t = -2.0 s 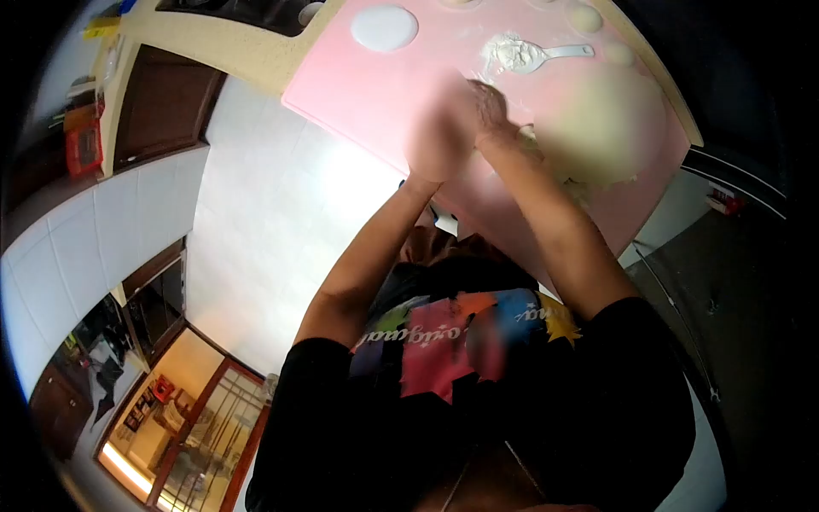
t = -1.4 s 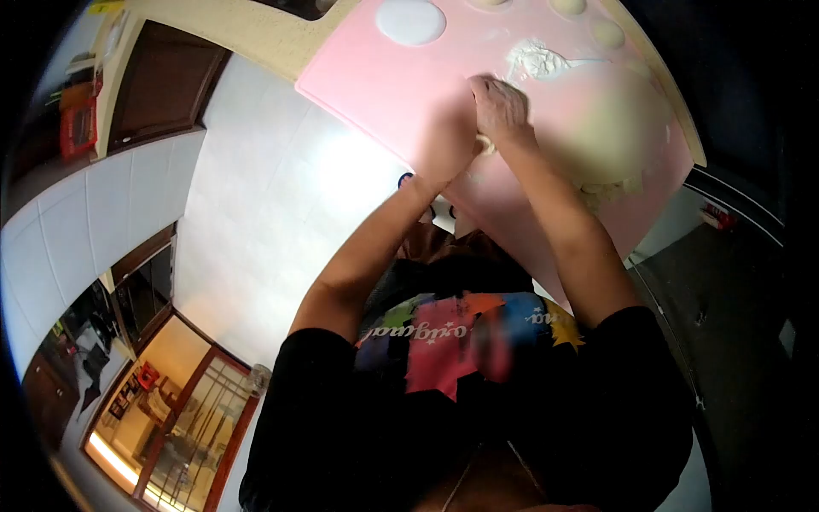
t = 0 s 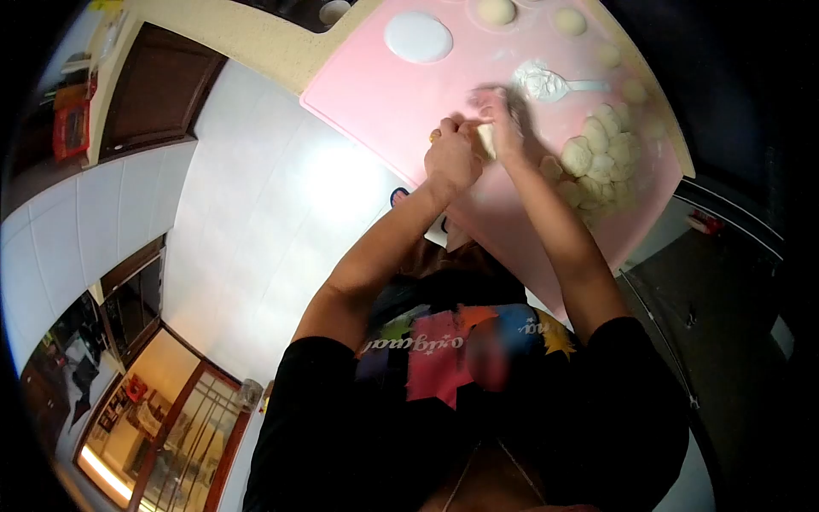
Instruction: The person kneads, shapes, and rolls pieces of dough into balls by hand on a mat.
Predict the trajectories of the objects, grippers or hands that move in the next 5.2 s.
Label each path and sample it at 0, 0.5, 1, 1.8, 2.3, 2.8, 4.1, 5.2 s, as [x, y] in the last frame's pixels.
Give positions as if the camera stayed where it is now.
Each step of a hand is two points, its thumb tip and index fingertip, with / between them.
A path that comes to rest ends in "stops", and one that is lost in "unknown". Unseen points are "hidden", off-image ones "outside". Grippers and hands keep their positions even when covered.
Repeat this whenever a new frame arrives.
pale piece of dough: [485, 140] [420, 152] [440, 150] [470, 148] hidden hidden hidden [466, 157]
left hand: [485, 156]/[467, 126] [425, 170]/[407, 154] [472, 164]/[457, 138] [473, 165]/[461, 138] [484, 163]/[467, 134] [487, 125]/[471, 112] [485, 138]/[470, 111] [476, 173]/[461, 153]
right hand: [477, 100]/[473, 97] [473, 100]/[478, 72] [466, 109]/[469, 106] [476, 106]/[485, 97] [478, 115]/[482, 108] [461, 77]/[468, 80] [465, 83]/[469, 78] [471, 125]/[476, 113]

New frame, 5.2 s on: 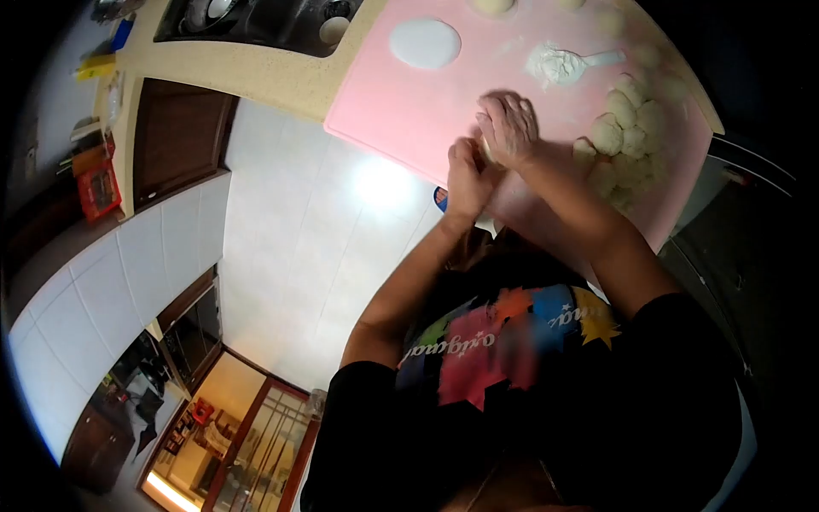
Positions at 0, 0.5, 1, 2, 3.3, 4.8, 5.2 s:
pale piece of dough: [484, 147] hidden hidden [478, 150] [477, 146] [471, 127] [490, 136]
left hand: [496, 162]/[477, 144] [504, 165]/[488, 141] [496, 140]/[481, 129] [487, 169]/[468, 142] [489, 167]/[470, 139] [474, 142]/[459, 130] [493, 155]/[474, 128]
right hand: [481, 114]/[483, 101] [482, 115]/[483, 105] [462, 92]/[460, 84] [470, 111]/[472, 98] [471, 116]/[473, 98] [457, 86]/[456, 72] [474, 95]/[472, 92]

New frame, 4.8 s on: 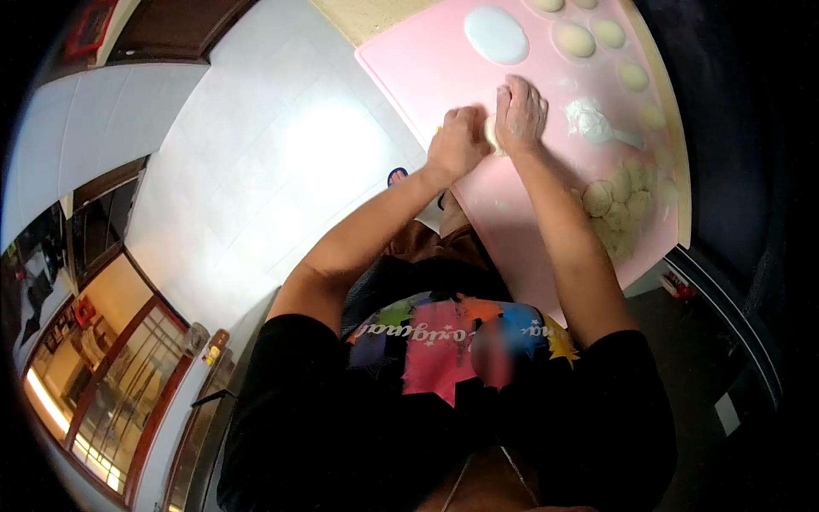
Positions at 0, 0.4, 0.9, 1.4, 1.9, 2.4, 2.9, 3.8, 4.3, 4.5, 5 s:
pale piece of dough: [491, 132] [503, 149] [500, 159] [497, 170] [494, 180] [507, 160] [520, 141] [514, 132] [510, 126] [507, 125] [498, 124]
left hand: [487, 146]/[478, 129] [498, 166]/[494, 134] [507, 154]/[502, 125] [509, 177]/[500, 147] [492, 196]/[495, 164] [503, 193]/[499, 165] [516, 155]/[508, 134] [498, 178]/[499, 146] [503, 142]/[495, 113] [489, 167]/[486, 137] [491, 142]/[481, 110]
right hand: [501, 91]/[507, 80] [510, 107]/[507, 104] [509, 91]/[504, 93] [507, 124]/[512, 121] [513, 149]/[521, 139] [519, 149]/[522, 142] [527, 95]/[518, 97] [518, 128]/[524, 117] [519, 74]/[500, 78] [500, 120]/[510, 107] [512, 75]/[494, 78]

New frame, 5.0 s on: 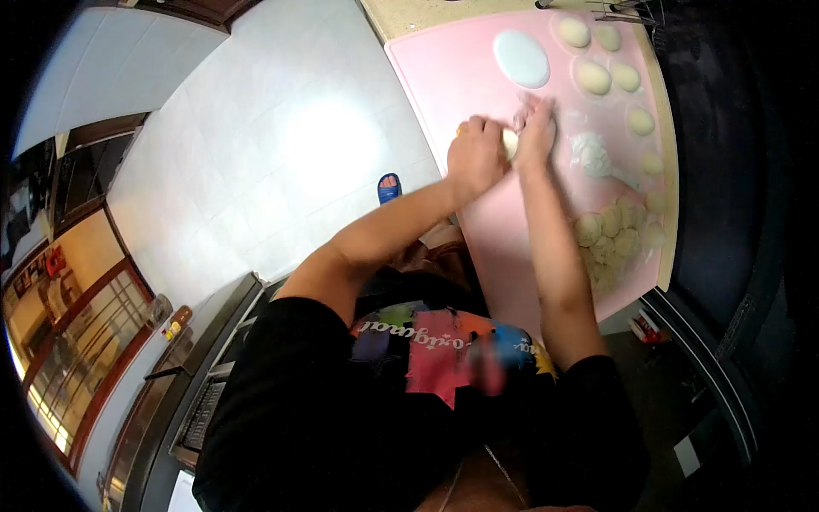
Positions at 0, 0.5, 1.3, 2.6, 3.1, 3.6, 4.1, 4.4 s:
left hand: [500, 159]/[496, 127] [496, 130]/[484, 111] [499, 161]/[490, 134] [509, 160]/[503, 135] [508, 151]/[503, 129] [498, 139]/[496, 106] [506, 167]/[509, 135] [509, 160]/[510, 132]
right hand: [532, 100]/[513, 99] [489, 74]/[490, 76] [508, 94]/[500, 95] [546, 141]/[563, 123] [543, 117]/[551, 107] [515, 95]/[520, 92] [523, 116]/[530, 105] [541, 100]/[528, 104]

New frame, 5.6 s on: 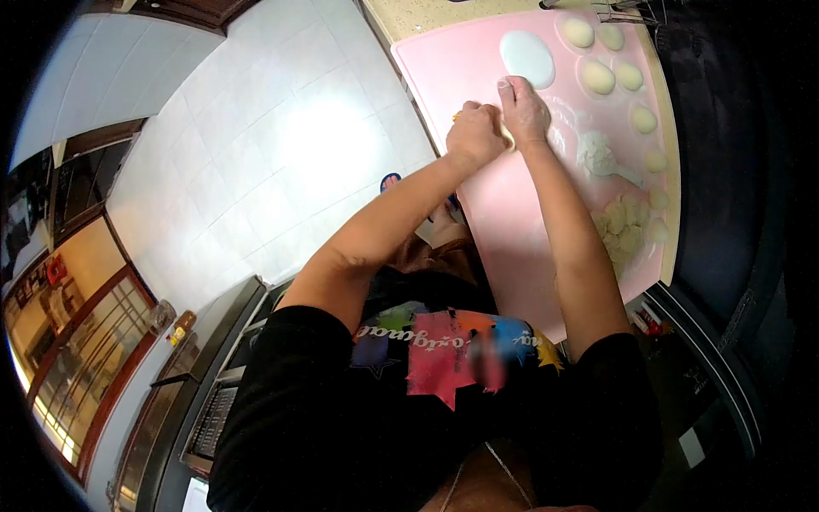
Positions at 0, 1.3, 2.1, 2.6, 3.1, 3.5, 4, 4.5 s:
pale piece of dough: [505, 136] [507, 133] [509, 134] [509, 135] [502, 143] [496, 149] [488, 157] [493, 131]
left hand: [505, 149]/[496, 118] [507, 149]/[499, 96] [492, 175]/[496, 129] [509, 151]/[498, 97] [499, 148]/[488, 90] [482, 181]/[481, 134] [484, 170]/[484, 136] [491, 145]/[481, 119]
right hand: [506, 84]/[506, 82] [511, 88]/[503, 85] [516, 118]/[510, 117] [512, 89]/[506, 87] [496, 91]/[501, 80] [492, 122]/[505, 112] [505, 113]/[503, 110] [487, 81]/[488, 81]

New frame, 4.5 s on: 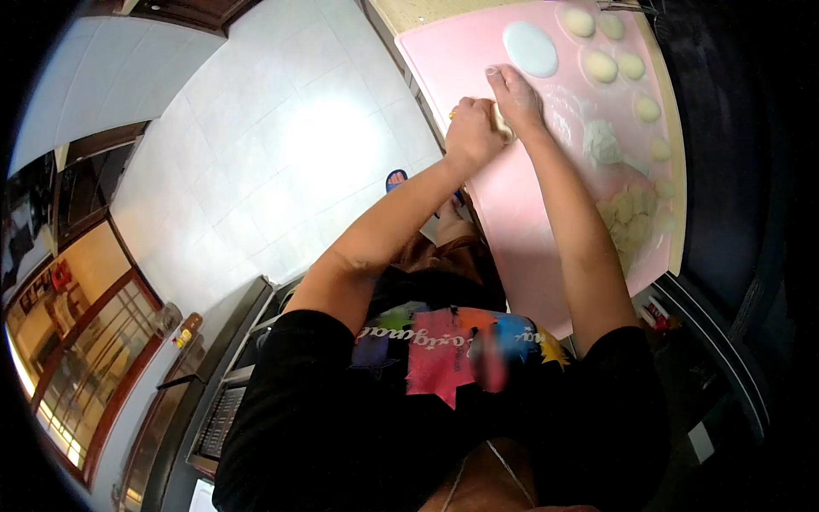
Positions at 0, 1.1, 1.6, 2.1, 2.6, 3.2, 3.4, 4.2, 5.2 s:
left hand: [500, 137]/[490, 111] [513, 134]/[505, 101] [497, 151]/[489, 115] [507, 159]/[499, 119] [513, 129]/[501, 99] [509, 128]/[494, 96] [503, 155]/[501, 127] [505, 162]/[499, 123] [505, 138]/[497, 109]
right hand: [495, 73]/[495, 73] [512, 78]/[517, 73] [507, 93]/[514, 82] [514, 101]/[521, 94] [507, 72]/[509, 71] [504, 66]/[504, 66] [519, 103]/[520, 97] [518, 106]/[527, 99] [506, 80]/[503, 82]

